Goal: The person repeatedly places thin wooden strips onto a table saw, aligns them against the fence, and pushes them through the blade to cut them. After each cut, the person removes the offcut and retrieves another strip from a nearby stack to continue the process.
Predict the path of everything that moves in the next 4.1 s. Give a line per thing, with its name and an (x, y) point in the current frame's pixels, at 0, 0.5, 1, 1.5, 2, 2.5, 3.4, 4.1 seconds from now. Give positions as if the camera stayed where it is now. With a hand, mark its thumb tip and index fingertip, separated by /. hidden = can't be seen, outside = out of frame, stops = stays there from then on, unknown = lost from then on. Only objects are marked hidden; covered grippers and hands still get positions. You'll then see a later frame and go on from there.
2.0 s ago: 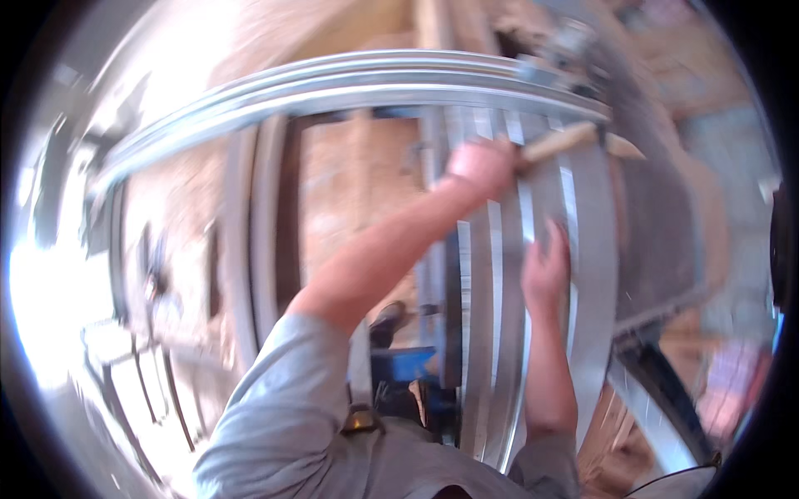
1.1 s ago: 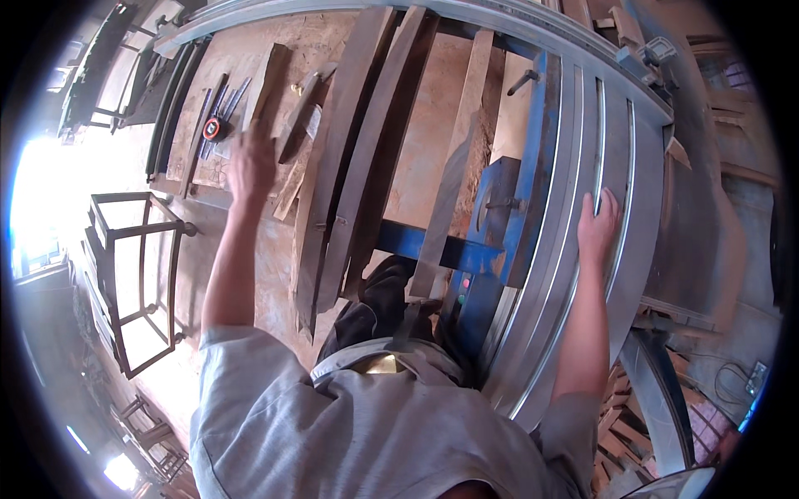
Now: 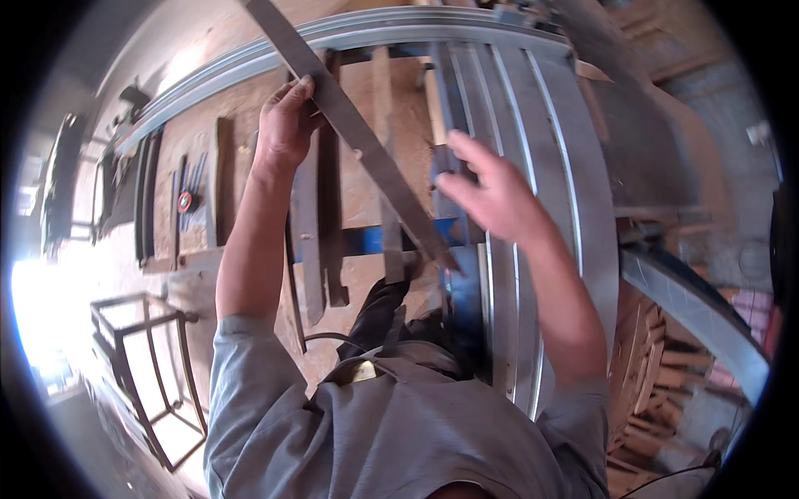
long dark wooden strip: (343, 119) (468, 150) (496, 162) (499, 169) (513, 179) (540, 141) (538, 82) (512, 62)
left hand: (306, 80)/(317, 78) (460, 127)/(463, 131) (424, 178)/(429, 122) (384, 186)/(376, 147) (377, 220)/(378, 188) (435, 189)/(429, 174) (468, 87)/(459, 70) (480, 61)/(477, 47)
right hand: (441, 180)/(454, 136) (492, 158)/(471, 162) (572, 173)/(541, 167) (605, 170)/(579, 169) (603, 165)/(569, 158) (486, 190)/(483, 196) (401, 255)/(415, 235) (401, 270)/(414, 238)

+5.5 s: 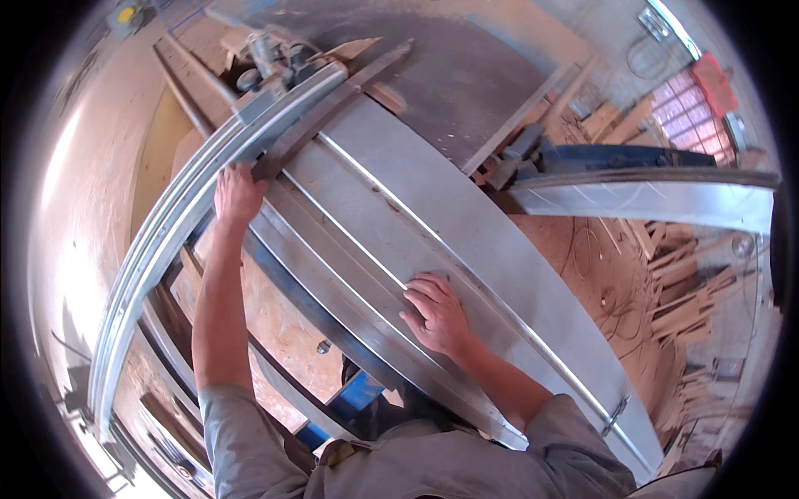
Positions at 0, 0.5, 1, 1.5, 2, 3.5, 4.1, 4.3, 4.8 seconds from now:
long dark wooden strip: (318, 119) (362, 178) (354, 252) (417, 267) (390, 326) stops
red and black tape measure: (184, 470) (184, 470) (184, 470) (184, 470) hidden (292, 498) (326, 474) (327, 465) (335, 469)
aluminium sliding saw table with fence: (437, 268) (466, 304) stops
left hand: (262, 182)/(248, 172) (304, 240)/(291, 224) (302, 309)/(315, 316) (384, 322)/(378, 313) (193, 442)/(186, 434) (302, 492)/(298, 486) (332, 461)/(334, 457) (333, 455)/(334, 451) (338, 454)/(340, 454)
right hand: (405, 314)/(408, 295) (410, 322)/(416, 307) (591, 406)/(595, 398) (540, 363)/(539, 351) (472, 385)/(470, 369) (542, 195)/(537, 200) (409, 224)/(411, 238) (413, 220)/(418, 229) (417, 218)/(425, 227)

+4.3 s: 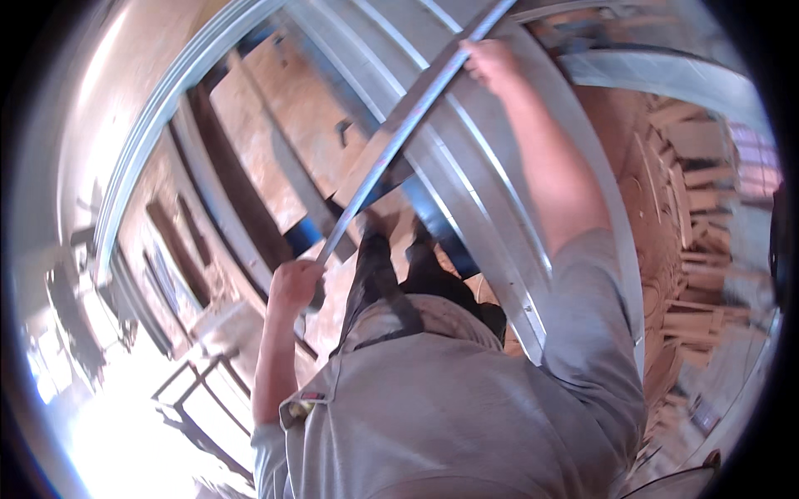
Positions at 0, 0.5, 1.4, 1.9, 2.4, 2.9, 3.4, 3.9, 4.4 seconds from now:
long dark wooden strip: (412, 100) (412, 100) (412, 100) (412, 100) (412, 100) (432, 74) (402, 12) outside outside
red and black tape measure: (308, 289) (314, 295) (320, 278) (243, 277) (180, 310) (175, 307) stops
left hand: (317, 273)/(320, 271) (322, 267)/(325, 273) (332, 257)/(339, 252) (218, 248)/(235, 237) (164, 295)/(169, 313) (361, 196)/(340, 164) (266, 101)/(253, 88) (275, 47)/(261, 38) (277, 26)/(260, 17)
right hand: (458, 44)/(462, 57) (461, 41)/(468, 53) (436, 44)/(439, 61) (385, 197)/(391, 214) (438, 181)/(443, 194) (448, 173)/(453, 174) (423, 173)/(433, 168) (345, 234)/(346, 205) (351, 240)/(344, 210)

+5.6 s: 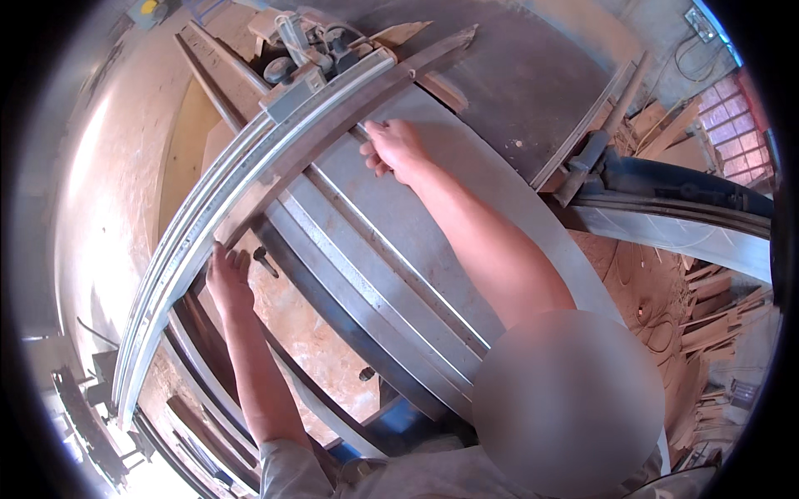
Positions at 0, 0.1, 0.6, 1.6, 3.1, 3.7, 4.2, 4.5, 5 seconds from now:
long dark wooden strip: (325, 135) (329, 128) (330, 129) (338, 116) (330, 116) (328, 116) (326, 119) (318, 130) (299, 145)
pale wooden wedge offcut: (402, 32) (402, 32) (402, 32) (402, 32) (402, 32) (402, 32) (402, 32) (402, 49) (440, 66)
dark pointed wooden offcut: hidden hidden hidden hidden hidden hidden (429, 56) (423, 64) (461, 84)
aluminium sliding saw table with fence: (443, 268) (443, 268) (443, 268) (432, 236) (423, 233) (424, 232) (423, 215) (408, 201) (425, 238)
left hand: (215, 245)/(227, 243) (216, 235)/(227, 229) (234, 228)/(206, 229) (289, 171)/(252, 137) (289, 166)/(253, 133) (287, 167)/(253, 135) (287, 168)/(252, 136) (286, 171)/(253, 136) (281, 173)/(254, 136)
right hand: (368, 124)/(370, 136) (353, 116)/(357, 133) (350, 108)/(352, 129) (343, 106)/(340, 137) (342, 104)/(338, 130) (341, 104)/(339, 127) (456, 69)/(453, 47) (444, 58)/(420, 38) (487, 89)/(473, 71)

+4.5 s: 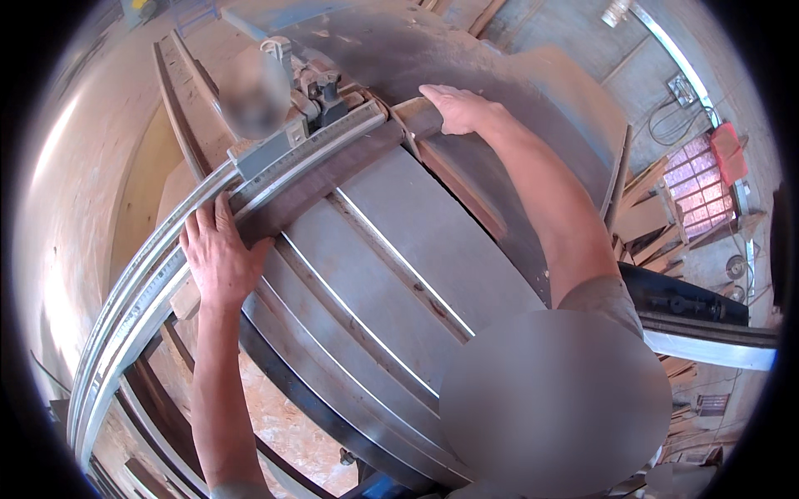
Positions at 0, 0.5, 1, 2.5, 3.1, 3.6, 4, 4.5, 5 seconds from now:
long dark wooden strip: (300, 197) (274, 213) (253, 230) (428, 275) (392, 256) (343, 217) (336, 204) (330, 193) (327, 184)
pale wooden wedge offcut: (415, 107) (460, 140) (529, 319) hidden hidden (543, 363) stops
dark pointed wooden offcut: (424, 122) (467, 155) (536, 327) hidden hidden (554, 385) stops
aluminium sliding saw table with fence: (412, 312) (433, 350) (439, 375) (461, 392) (456, 383) (449, 379) (447, 383) (445, 389) (437, 363)
left hand: (255, 243)/(217, 192) (250, 246)/(219, 194) (186, 296)/(199, 297) (148, 293)/(133, 285) (335, 308)/(310, 277) (312, 252)/(292, 227) (314, 235)/(292, 207) (302, 221)/(268, 187) (292, 216)/(256, 178)
right hand: (450, 120)/(427, 90) (493, 165)/(481, 140) (554, 338)/(557, 302) (483, 239)/(460, 243) (416, 250)/(412, 239) (399, 353)/(418, 309) unknown

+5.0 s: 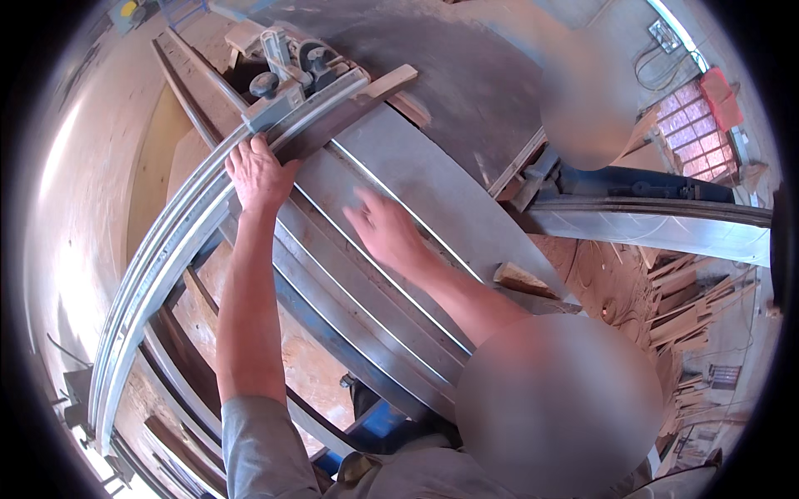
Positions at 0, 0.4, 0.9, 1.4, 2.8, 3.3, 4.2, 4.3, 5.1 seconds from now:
long dark wooden strip: (318, 135) (319, 128) (314, 129) (315, 129) (297, 145) (257, 164) (435, 338) (452, 345) outside
pale wooden wedge offcut: (522, 278) (522, 278) (522, 278) (522, 278) (522, 278) (522, 278) (520, 265) (535, 263) outside
dark pointed wooden offcut: (539, 303) (539, 303) (539, 303) (539, 303) (539, 303) (539, 303) (510, 287) (518, 287) outside
small pale wooden block offcut: hidden hidden hidden hidden (468, 108) (542, 278) (507, 264) (517, 263) outside
aluminium sliding saw table with fence: (418, 274) (398, 271) (399, 270) (403, 266) (413, 269) (453, 319) (509, 346) stops
left hand: (292, 163)/(261, 135) (289, 165)/(261, 137) (284, 166)/(259, 140) (285, 165)/(260, 139) (287, 163)/(263, 135) (249, 184)/(241, 166) (435, 392)/(408, 378) (472, 390)/(445, 365) outside/(412, 498)
right hand: (345, 212)/(358, 198) (309, 131)/(310, 159) (304, 131)/(307, 157) (305, 130)/(307, 159) (486, 116)/(478, 103) (549, 296)/(549, 266) (516, 295)/(526, 255) (523, 290)/(531, 258) outside

